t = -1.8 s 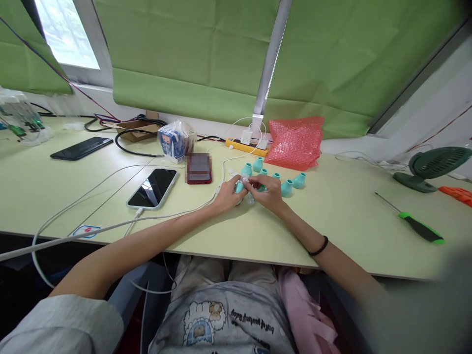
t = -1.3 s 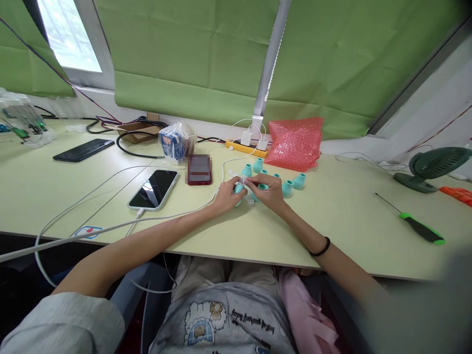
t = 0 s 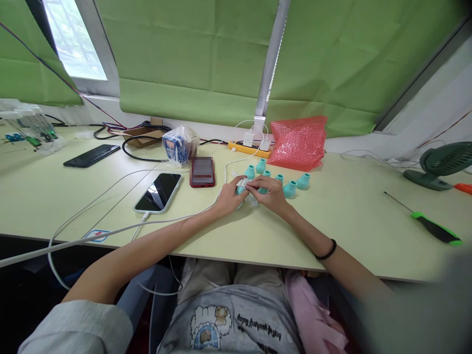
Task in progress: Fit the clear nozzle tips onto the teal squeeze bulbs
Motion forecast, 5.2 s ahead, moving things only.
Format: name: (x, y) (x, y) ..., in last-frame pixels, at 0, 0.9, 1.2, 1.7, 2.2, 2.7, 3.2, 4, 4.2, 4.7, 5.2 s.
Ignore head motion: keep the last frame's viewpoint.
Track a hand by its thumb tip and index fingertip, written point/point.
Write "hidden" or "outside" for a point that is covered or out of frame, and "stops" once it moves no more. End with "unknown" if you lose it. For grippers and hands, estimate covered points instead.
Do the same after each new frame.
right hand: (249, 187)/(246, 188) (250, 187)/(248, 183) (250, 186)/(247, 182) (249, 189)/(245, 189) (251, 185)/(247, 186) (251, 183)/(249, 184) (252, 183)/(251, 184) (248, 185)/(246, 184) (249, 185)/(247, 183) (250, 184)/(247, 178) (248, 185)/(246, 183)

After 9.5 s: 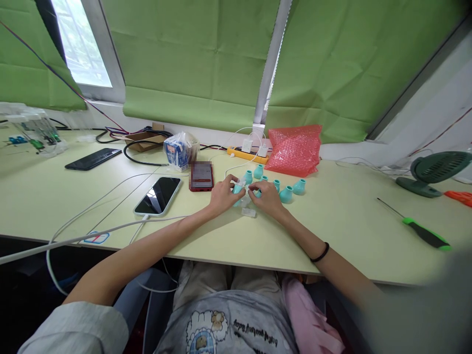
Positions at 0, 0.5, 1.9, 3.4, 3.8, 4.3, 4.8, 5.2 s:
teal squeeze bulb: (238, 188) (240, 191) (245, 204) (243, 204) (242, 200) (241, 199) (251, 188) (293, 166)
clear nozzle tip: (243, 184) (249, 185) (251, 199) (269, 171) (258, 186) (255, 183) hidden hidden
left hand: (243, 190)/(239, 182) (246, 192)/(246, 184) (256, 206)/(249, 204) (247, 207)/(249, 201) (250, 204)/(249, 195) (245, 202)/(245, 196) (249, 190)/(249, 180) (255, 210)/(256, 186)
right hand: (250, 190)/(248, 190) (252, 185)/(252, 185) (251, 189)/(259, 203) (269, 171)/(270, 167) (256, 183)/(255, 190) (253, 186)/(253, 187) (247, 194)/(248, 181) (287, 168)/(295, 160)

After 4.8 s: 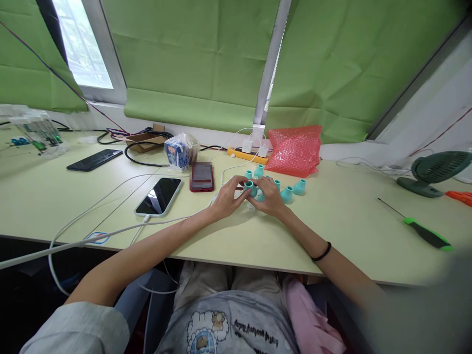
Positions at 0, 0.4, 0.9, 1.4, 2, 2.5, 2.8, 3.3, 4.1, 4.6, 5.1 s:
teal squeeze bulb: (251, 189) (293, 166) (286, 179) (282, 182) stops
teal squeeze bulb: (261, 200) (261, 200) (261, 200) (261, 200) (261, 200) (266, 197) (271, 197) (275, 197) stops
left hand: (249, 191)/(249, 181) (255, 210)/(256, 187) (241, 203)/(249, 193) (242, 195)/(245, 183) (221, 197)/(228, 190) (236, 189)/(243, 182) (234, 193)/(243, 186) (234, 189)/(240, 184) (236, 194)/(242, 191) stops
right hand: (247, 194)/(248, 181) (287, 168)/(295, 161) (280, 179)/(285, 177) (284, 167)/(285, 163) (232, 208)/(231, 190) (235, 207)/(238, 192) (237, 204)/(242, 191) (239, 200)/(243, 187) (241, 200)/(242, 190) stops

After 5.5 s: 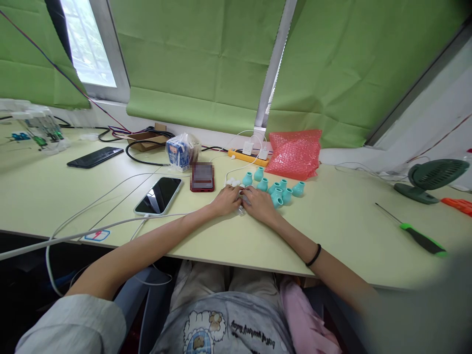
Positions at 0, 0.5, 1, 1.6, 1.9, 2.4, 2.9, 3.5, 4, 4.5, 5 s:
teal squeeze bulb: (277, 199) (277, 199) (280, 199) (279, 198) (279, 198) (279, 198) (279, 198) (285, 205) (283, 209) stops
clear nozzle tip: hidden hidden hidden hidden hidden (230, 215) (230, 215) (230, 215) (236, 223) (241, 231) (247, 209)
left hand: (240, 199)/(244, 191) (239, 198)/(244, 192) (236, 197)/(240, 190) (238, 198)/(239, 197) (238, 199)/(238, 199) (238, 192)/(240, 192) (248, 192)/(250, 188) (265, 249)/(270, 252) (241, 219)/(242, 218) (236, 206)/(239, 203) (242, 211)/(243, 208)
right hand: (243, 199)/(242, 194) (244, 199)/(243, 195) (255, 195)/(249, 188) (256, 196)/(248, 183) (252, 195)/(246, 188) (249, 211)/(241, 204) (246, 201)/(244, 195) (249, 189)/(247, 183) (246, 193)/(243, 189) (243, 227)/(238, 228) (247, 215)/(243, 205)

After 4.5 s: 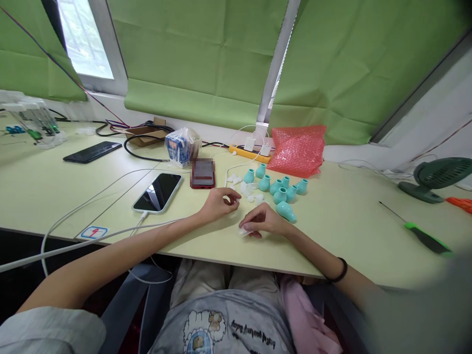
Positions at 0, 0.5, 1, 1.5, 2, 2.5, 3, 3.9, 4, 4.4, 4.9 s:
clear nozzle tip: (244, 231) (250, 207) (251, 210) (249, 209) (250, 208) (251, 207) (250, 199) (250, 207) stops
left hand: (238, 204)/(241, 201) (244, 209)/(245, 206) (246, 209)/(249, 206) (243, 205)/(249, 204) (238, 209)/(251, 203) (236, 212)/(251, 200) (237, 202)/(248, 193) (249, 215)/(250, 205) (249, 215)/(251, 205) (247, 218)/(251, 206) (245, 216)/(251, 206)
right hand: (245, 226)/(240, 227) (249, 214)/(245, 203) (248, 212)/(244, 209) (249, 211)/(245, 208) (250, 208)/(245, 209) (251, 205)/(246, 208) (252, 201)/(246, 200) (249, 215)/(246, 203) (249, 215)/(246, 204) stops

